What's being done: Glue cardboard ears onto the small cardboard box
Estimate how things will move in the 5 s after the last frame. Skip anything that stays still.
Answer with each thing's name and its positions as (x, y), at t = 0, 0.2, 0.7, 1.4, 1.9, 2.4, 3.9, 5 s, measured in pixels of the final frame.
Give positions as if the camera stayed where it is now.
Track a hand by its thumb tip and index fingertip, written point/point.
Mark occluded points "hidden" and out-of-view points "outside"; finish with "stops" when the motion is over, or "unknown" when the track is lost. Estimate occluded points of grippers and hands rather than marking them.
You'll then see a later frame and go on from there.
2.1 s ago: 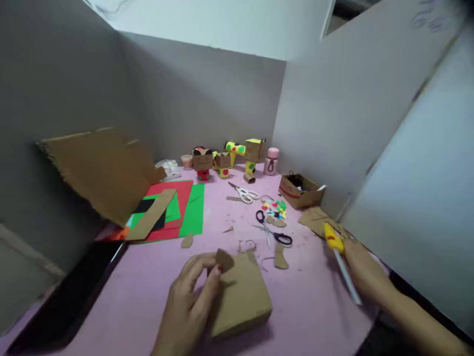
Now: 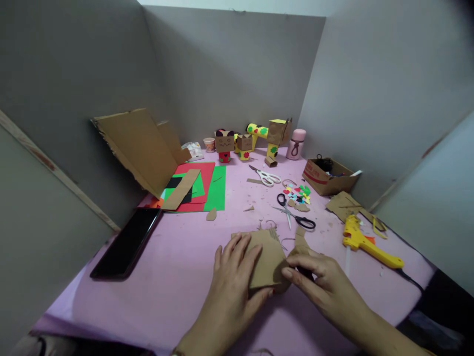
small cardboard box: (264, 261) (266, 261) (265, 261) (265, 261) (265, 260) (264, 259) (264, 260) (255, 262)
left hand: (263, 285)/(262, 249) (263, 285)/(261, 250) (261, 285)/(261, 249) (262, 284)/(261, 250) (264, 281)/(258, 246) (265, 279)/(257, 246) (262, 279)/(257, 246) (242, 284)/(218, 248)
right hand: (282, 269)/(281, 284) (284, 265)/(283, 278) (282, 266)/(281, 281) (285, 270)/(281, 284) (286, 272)/(280, 285) (283, 270)/(278, 282) (287, 269)/(277, 279) (285, 287)/(282, 271)

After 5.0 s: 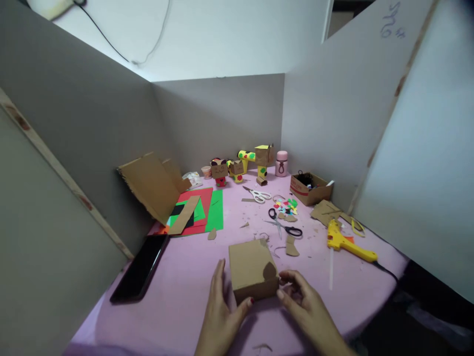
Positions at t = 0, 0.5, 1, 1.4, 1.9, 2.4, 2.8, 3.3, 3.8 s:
leaf-shaped cardboard ear: (212, 235) (212, 235) (212, 235) (212, 235) (213, 242) (215, 250) (216, 259) (240, 277) (242, 277)
left hand: (242, 291)/(221, 262) (244, 302)/(233, 268) (244, 288)/(247, 269) (248, 291)/(244, 264) (213, 230)/(208, 227) (218, 233)/(214, 232) (214, 255)/(219, 259) (237, 279)/(238, 282) (239, 282)/(242, 285)
right hand: (278, 289)/(277, 276) (278, 289)/(274, 274) (268, 267)/(267, 270) (269, 270)/(265, 269) (290, 270)/(282, 273) (286, 270)/(280, 277) stops

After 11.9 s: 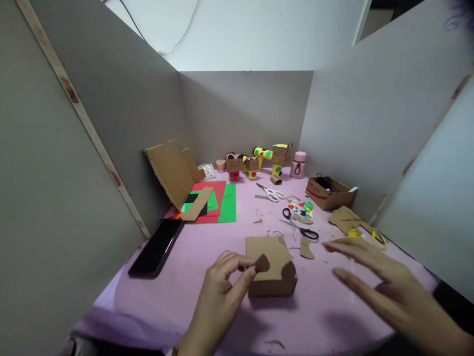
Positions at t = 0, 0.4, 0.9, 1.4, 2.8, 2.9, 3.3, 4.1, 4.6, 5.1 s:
left hand: (256, 268)/(257, 274) (246, 263)/(247, 271) (251, 269)/(251, 279) stops
right hand: (335, 267)/(323, 249) (307, 291)/(312, 272) (280, 295)/(292, 263) (279, 292)/(285, 265) (281, 290)/(283, 266) (281, 290)/(283, 266) (277, 294)/(285, 261) (272, 288)/(284, 229) stops

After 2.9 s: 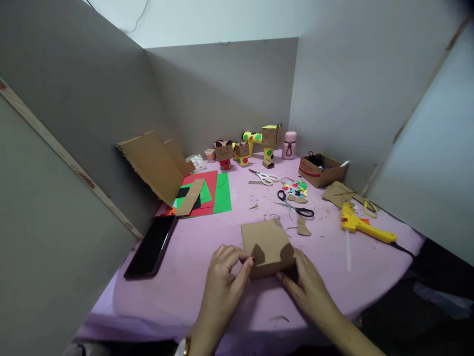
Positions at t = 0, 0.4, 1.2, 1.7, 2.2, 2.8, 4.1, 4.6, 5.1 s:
right hand: (281, 270)/(280, 248) (277, 274)/(282, 242) (272, 270)/(279, 212) stops

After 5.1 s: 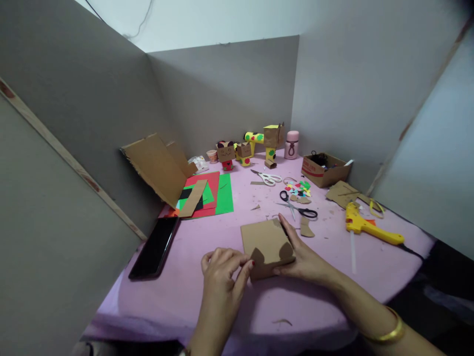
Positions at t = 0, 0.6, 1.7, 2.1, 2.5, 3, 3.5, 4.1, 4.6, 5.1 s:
small cardboard box: (267, 248) hidden (268, 249) (267, 248) (267, 249) (256, 230) (248, 200) stops
leaf-shaped cardboard ear: (286, 251) hidden (286, 251) (286, 250) (285, 251) (270, 223) (258, 195) stops
leaf-shaped cardboard ear: (258, 256) (257, 256) (257, 257) (256, 256) (256, 256) (242, 229) (237, 198) stops
left hand: (249, 262)/(253, 267) (249, 263)/(253, 268) (244, 259)/(246, 255) (253, 264)/(248, 243) (248, 265)/(235, 240) (256, 248)/(234, 214) (248, 209)/(236, 189) (238, 202)/(236, 197) (238, 200)/(240, 198) (237, 201)/(240, 202)

